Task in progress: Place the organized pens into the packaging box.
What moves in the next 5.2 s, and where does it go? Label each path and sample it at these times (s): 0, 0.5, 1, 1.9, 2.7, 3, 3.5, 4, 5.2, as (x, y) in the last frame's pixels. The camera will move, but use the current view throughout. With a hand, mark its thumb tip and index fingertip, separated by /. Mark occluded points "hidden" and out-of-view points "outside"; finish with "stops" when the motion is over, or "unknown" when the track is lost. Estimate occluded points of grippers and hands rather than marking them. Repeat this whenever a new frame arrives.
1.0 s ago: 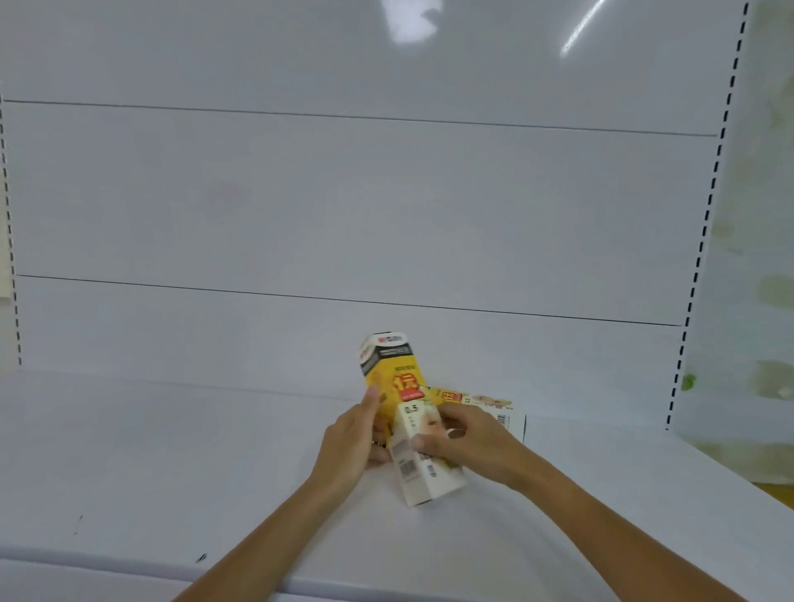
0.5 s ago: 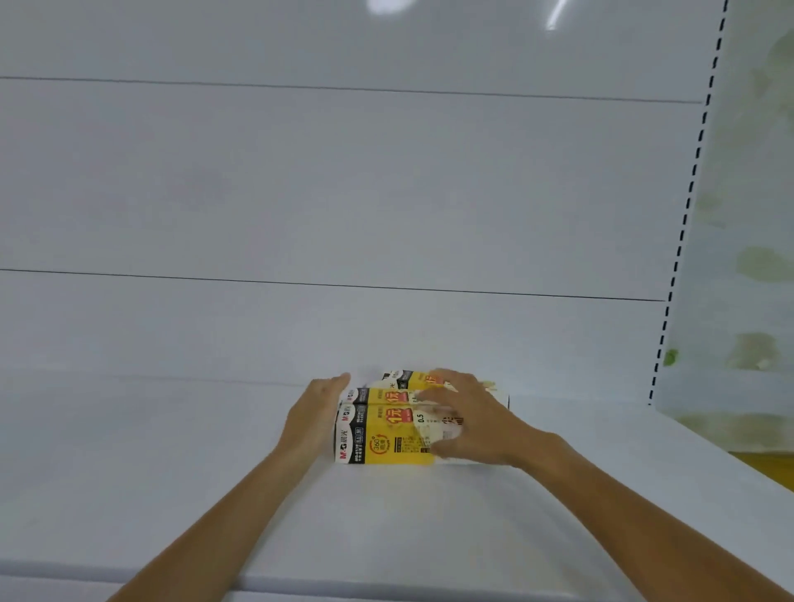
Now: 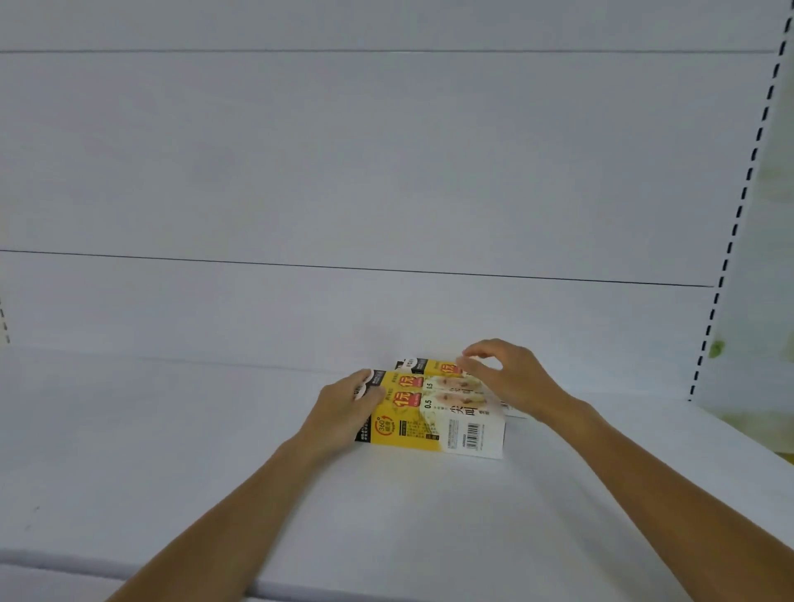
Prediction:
yellow and white pen refill box: (428, 423) (428, 421) (426, 436) (429, 441) stops
yellow and white pen refill box: (452, 370) (457, 367) (467, 378) (323, 362) (337, 404) (336, 408) (334, 410) (348, 409) (325, 410)
left hand: (381, 385)/(387, 386) (383, 389)/(380, 386) (383, 396)/(368, 378) (374, 294)/(327, 233) (403, 427)/(394, 387) (399, 437)/(394, 394) (408, 441)/(395, 394) (413, 443)/(406, 393) (398, 368)/(370, 291)
right hand: (457, 361)/(458, 357) (450, 375)/(474, 374) (471, 376)/(492, 371) (383, 369)/(382, 321) (386, 328)/(380, 282) (380, 323)/(391, 310) (366, 349)/(365, 346) (397, 336)/(403, 325) (389, 312)/(372, 277)

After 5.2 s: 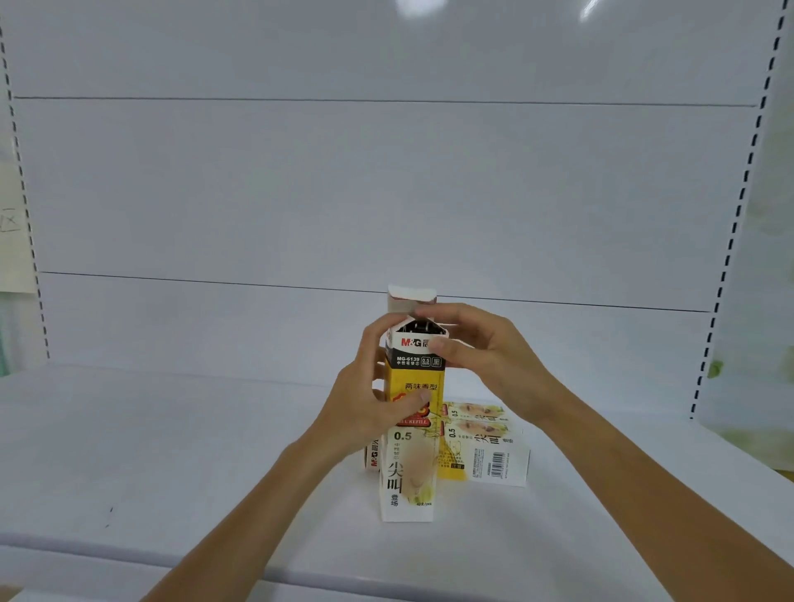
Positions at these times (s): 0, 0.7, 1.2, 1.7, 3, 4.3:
yellow and white pen refill box: (457, 453) (457, 453) (457, 453) (457, 453) (457, 453) (446, 418)
yellow and white pen refill box: (457, 411) (457, 411) (457, 411) (457, 411) hidden (444, 400)
yellow and white pen refill box: (413, 422) (411, 420) (415, 419) (415, 419) (419, 423) (448, 461)
left hand: (432, 387)/(410, 320) (421, 397)/(426, 398) (438, 460)/(427, 421) (442, 469)/(429, 420) (433, 435)/(428, 411) (397, 421)/(398, 416)
right hand: (427, 339)/(412, 309) (426, 326)/(408, 308) (422, 311)/(401, 319) (415, 306)/(398, 316) (406, 397)/(441, 320) (490, 423)/(508, 407)

